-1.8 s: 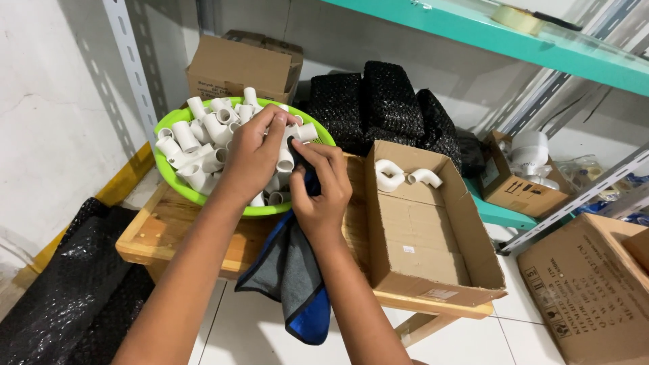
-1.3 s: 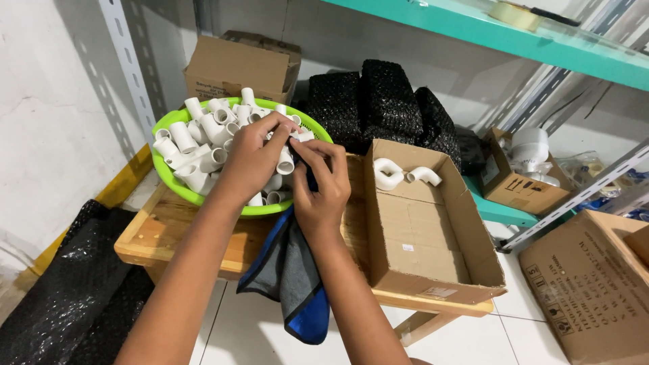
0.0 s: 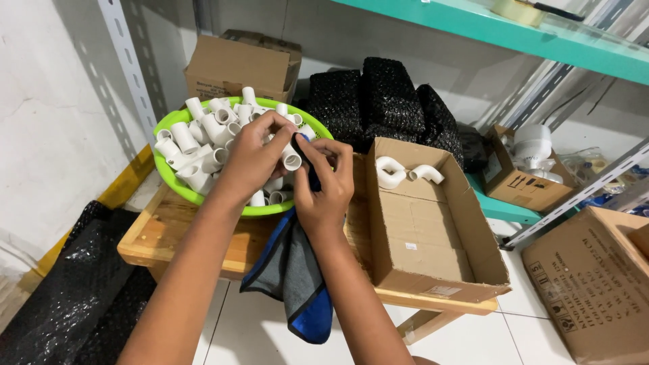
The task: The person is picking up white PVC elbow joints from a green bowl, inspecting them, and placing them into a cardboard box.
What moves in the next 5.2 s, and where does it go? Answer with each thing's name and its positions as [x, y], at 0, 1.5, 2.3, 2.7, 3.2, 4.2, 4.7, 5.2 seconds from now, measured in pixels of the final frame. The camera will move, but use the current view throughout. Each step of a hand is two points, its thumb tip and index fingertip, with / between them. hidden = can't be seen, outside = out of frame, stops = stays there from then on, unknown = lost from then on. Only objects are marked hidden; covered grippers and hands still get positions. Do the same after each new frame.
white PVC elbow joint: [289, 147] [287, 130] [292, 130] [292, 126] [301, 132] [299, 132] [298, 142] [296, 143]
left hand: [289, 127]/[298, 132] [281, 119]/[286, 116] [287, 124]/[301, 117] [280, 126]/[296, 109] [291, 130]/[306, 117] [295, 128]/[297, 115] [297, 131]/[301, 130] [295, 126]/[297, 137]
right hand: [307, 160]/[297, 136] [292, 166]/[279, 151] [298, 160]/[289, 138] [302, 161]/[294, 143] [314, 153]/[303, 140] [320, 157]/[301, 138] [326, 155]/[315, 131] [314, 157]/[299, 139]

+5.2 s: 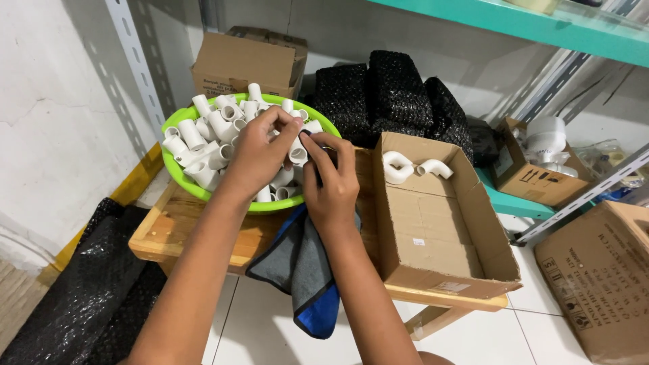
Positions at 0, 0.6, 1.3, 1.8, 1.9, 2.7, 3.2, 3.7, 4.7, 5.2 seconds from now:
left hand: [300, 121]/[301, 132] [307, 131]/[311, 123] [303, 127]/[305, 118] [310, 136]/[309, 118] [305, 133]/[302, 117] [314, 139]/[307, 128] [308, 136]/[303, 128] [301, 127]/[299, 123] [301, 121]/[315, 122] [310, 141]/[320, 125]
right hand: [319, 152]/[303, 134] [330, 148]/[316, 126] [321, 148]/[311, 139] [324, 146]/[319, 145] [323, 147]/[317, 150] [332, 146]/[325, 155] [343, 145]/[334, 153] [316, 147]/[313, 160] [336, 148]/[331, 149] [349, 150]/[346, 147]

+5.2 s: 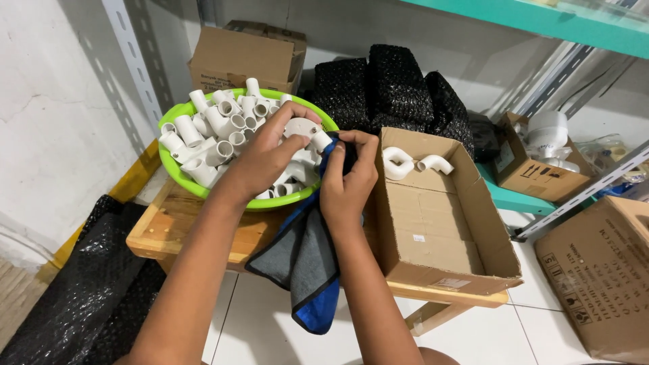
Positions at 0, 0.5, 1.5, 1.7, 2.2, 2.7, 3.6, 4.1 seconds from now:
white PVC elbow joint: [303, 130] [300, 112] [314, 125] [310, 123] [309, 124] [307, 127] [305, 124] [304, 135]
left hand: [308, 135]/[319, 119] [298, 116]/[313, 100] [302, 133]/[318, 118] [304, 130]/[310, 119] [313, 133]/[304, 116] [313, 135]/[309, 110] [313, 129]/[302, 117] [316, 143]/[308, 123]
right hand: [348, 145]/[345, 141] [364, 143]/[354, 139] [333, 138]/[321, 129] [331, 144]/[317, 127] [335, 148]/[318, 121] [336, 138]/[333, 122] [328, 136]/[322, 136] [336, 134]/[331, 132]

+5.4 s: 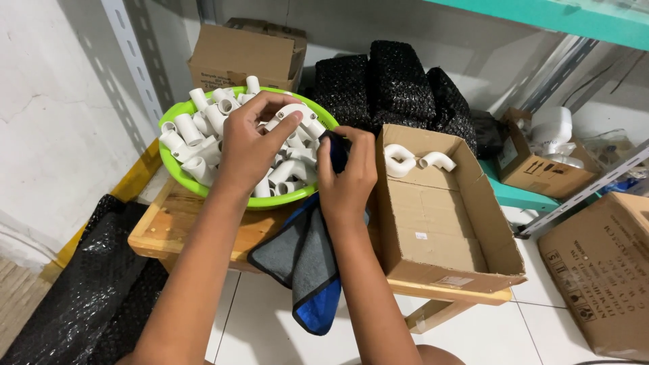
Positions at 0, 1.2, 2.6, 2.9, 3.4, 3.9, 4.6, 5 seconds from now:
white PVC elbow joint: [299, 115] [299, 115] [306, 123] [299, 112] [302, 114] [308, 121] [308, 124] [308, 127]
left hand: [298, 114]/[299, 101] [290, 108]/[298, 101] [305, 122]/[317, 107] [299, 130]/[292, 82] [308, 126]/[305, 84] [302, 133]/[286, 131] [305, 130]/[308, 107] [296, 125]/[309, 105]
right hand: [332, 137]/[337, 133] [314, 139]/[322, 135] [318, 140]/[319, 137] [314, 137]/[318, 133] [311, 141]/[321, 133] [319, 139]/[328, 132] [339, 143]/[331, 133] [333, 141]/[329, 132]

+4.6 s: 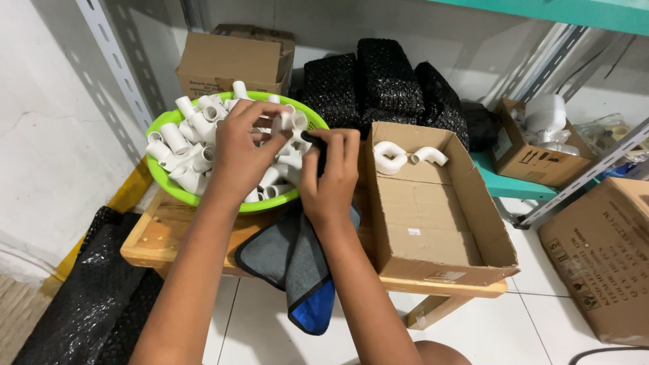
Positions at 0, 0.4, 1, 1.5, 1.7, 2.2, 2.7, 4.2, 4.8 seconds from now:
left hand: [287, 131]/[287, 109] [277, 127]/[289, 107] [283, 126]/[287, 111] [296, 132]/[296, 112] [295, 131]/[292, 109] [281, 112]/[287, 103] [290, 127]/[297, 110] [288, 132]/[296, 127] [287, 129]/[299, 130]
right hand: [320, 142]/[310, 133] [313, 141]/[308, 132] [299, 146]/[299, 140] [314, 138]/[309, 128] [307, 137]/[304, 129] [287, 147]/[287, 145] [307, 136]/[304, 132] [305, 142]/[300, 140] [302, 144]/[297, 144]

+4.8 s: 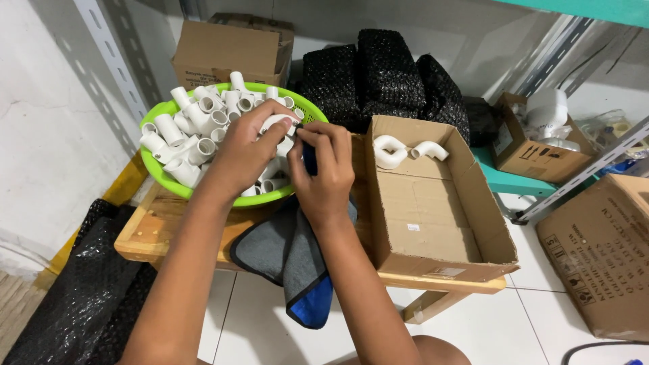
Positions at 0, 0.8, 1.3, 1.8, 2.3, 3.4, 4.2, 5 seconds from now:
white PVC elbow joint: [279, 126] [278, 125] [285, 128] [284, 122] [286, 126] [289, 121] [294, 120] [316, 109]
left hand: [285, 120]/[298, 122] [281, 121]/[286, 117] [284, 137]/[293, 122] [287, 127]/[294, 118] [288, 132]/[300, 118] [290, 137]/[298, 119] [299, 125]/[294, 131] [304, 131]/[310, 100]
right hand: [301, 137]/[296, 137] [299, 142]/[292, 146] [308, 139]/[301, 140] [301, 142]/[296, 144] [314, 133]/[309, 131] [300, 139]/[295, 141] [303, 130]/[299, 138] [306, 129]/[303, 119]

